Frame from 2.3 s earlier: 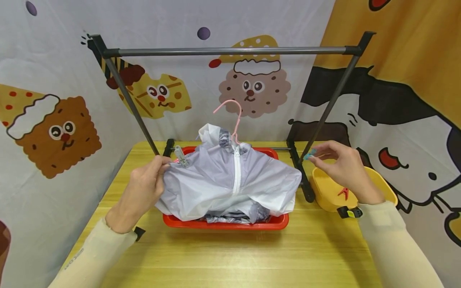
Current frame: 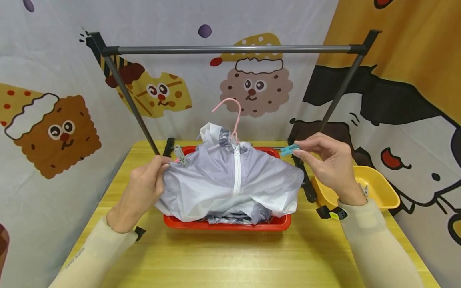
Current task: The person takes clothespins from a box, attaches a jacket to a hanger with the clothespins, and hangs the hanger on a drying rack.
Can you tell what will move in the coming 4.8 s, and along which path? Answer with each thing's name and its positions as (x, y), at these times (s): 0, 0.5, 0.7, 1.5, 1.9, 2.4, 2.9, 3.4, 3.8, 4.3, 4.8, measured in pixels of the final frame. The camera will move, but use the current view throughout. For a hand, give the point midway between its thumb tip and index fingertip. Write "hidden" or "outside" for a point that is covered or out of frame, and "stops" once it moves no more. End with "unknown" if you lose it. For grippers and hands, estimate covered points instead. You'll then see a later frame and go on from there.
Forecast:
turquoise clothespin: (290, 150) (288, 151) (286, 153) (279, 154) stops
right hand: (299, 152) (299, 152) (296, 153) (287, 153) (285, 154) (285, 155) (284, 155) (284, 153) (283, 155) (281, 164) (281, 166)

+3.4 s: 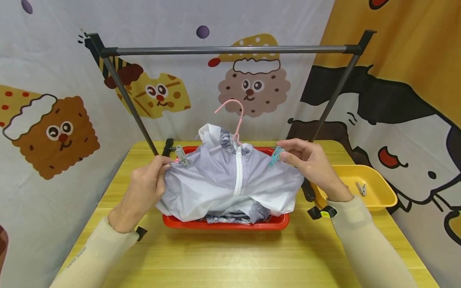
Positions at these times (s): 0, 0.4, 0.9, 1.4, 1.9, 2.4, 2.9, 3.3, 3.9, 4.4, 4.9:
grey-white jacket on pink hanger: (232, 181) (231, 181) (230, 180) (231, 181) (230, 181) (230, 181) (231, 180) (232, 178) (235, 169) (242, 160) (246, 156)
turquoise clothespin: (276, 156) (276, 156) (276, 155) (276, 154) (276, 154) (277, 156) (278, 153) (280, 150) (293, 144) (306, 137) (313, 135)
left hand: (171, 166) (171, 166) (170, 165) (170, 166) (170, 165) (170, 165) (170, 163) (170, 161) (163, 157) (162, 159) (162, 172)
right hand: (281, 152) (281, 154) (279, 164) (279, 166) (279, 167) (282, 174) (283, 169) (286, 167) (296, 161) (307, 154) (314, 151)

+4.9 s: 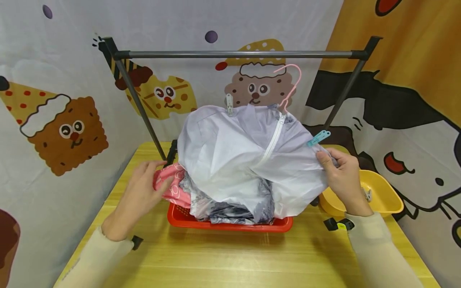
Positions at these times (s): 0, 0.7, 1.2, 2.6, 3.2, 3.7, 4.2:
red plastic basket: (230, 198) (230, 198) (230, 197) (216, 196) (208, 192) (202, 188) (196, 185)
pink patterned garment on blue hanger: (173, 184) (175, 185) (177, 185) (166, 179) (159, 178) (154, 175) (151, 173)
left hand: (169, 172) (178, 182) (176, 187) (162, 189) (155, 189) (150, 187) (142, 186)

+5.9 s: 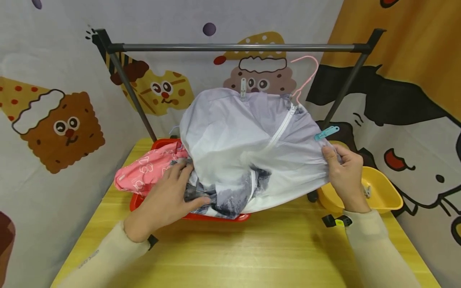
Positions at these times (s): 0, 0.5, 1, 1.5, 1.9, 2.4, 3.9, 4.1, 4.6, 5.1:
grey-white jacket on pink hanger: (254, 148) (255, 148) (254, 148) (256, 149) (258, 149) (257, 149) (261, 147) (262, 147) (273, 145) (280, 144)
left hand: (202, 182) (204, 189) (196, 184) (196, 177) (207, 181) (213, 192) (207, 172) (213, 169) (234, 162) (257, 161)

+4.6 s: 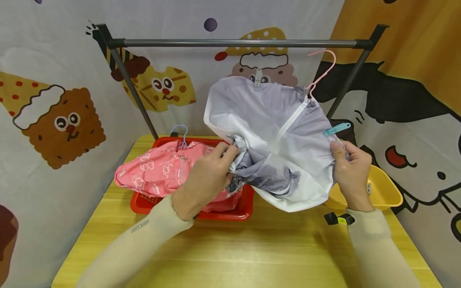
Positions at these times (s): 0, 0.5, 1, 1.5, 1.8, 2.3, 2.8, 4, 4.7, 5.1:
grey-white jacket on pink hanger: (274, 142) (282, 141) (285, 138) (286, 136) (287, 133) (289, 135) (289, 136) (291, 139) (290, 141) (289, 142)
turquoise clothespin: (337, 129) (337, 129) (337, 128) (339, 128) (339, 127) (341, 128) (341, 128) (345, 130) stops
left hand: (236, 159) (259, 158) (276, 158) (276, 155) (271, 139) (277, 140) (266, 143) (225, 129) (155, 96) (133, 95)
right hand: (334, 142) (334, 142) (335, 142) (336, 143) (337, 143) (339, 142) (338, 142) (343, 145) stops

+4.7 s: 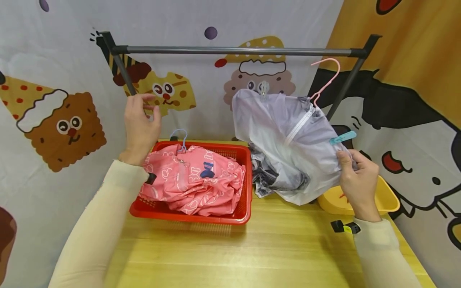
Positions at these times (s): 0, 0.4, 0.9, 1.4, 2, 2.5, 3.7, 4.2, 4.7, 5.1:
grey-white jacket on pink hanger: (288, 146) (287, 147) (286, 147) (286, 146) (292, 138) (296, 133) (285, 142) stops
turquoise clothespin: (343, 138) (342, 137) (341, 137) (341, 136) (347, 126) (353, 116) (325, 116) stops
left hand: (156, 100) (135, 99) (141, 105) stops
right hand: (341, 152) (340, 152) (339, 152) (339, 151) (346, 142) (353, 134) (328, 132) (326, 137) (333, 138) (336, 140)

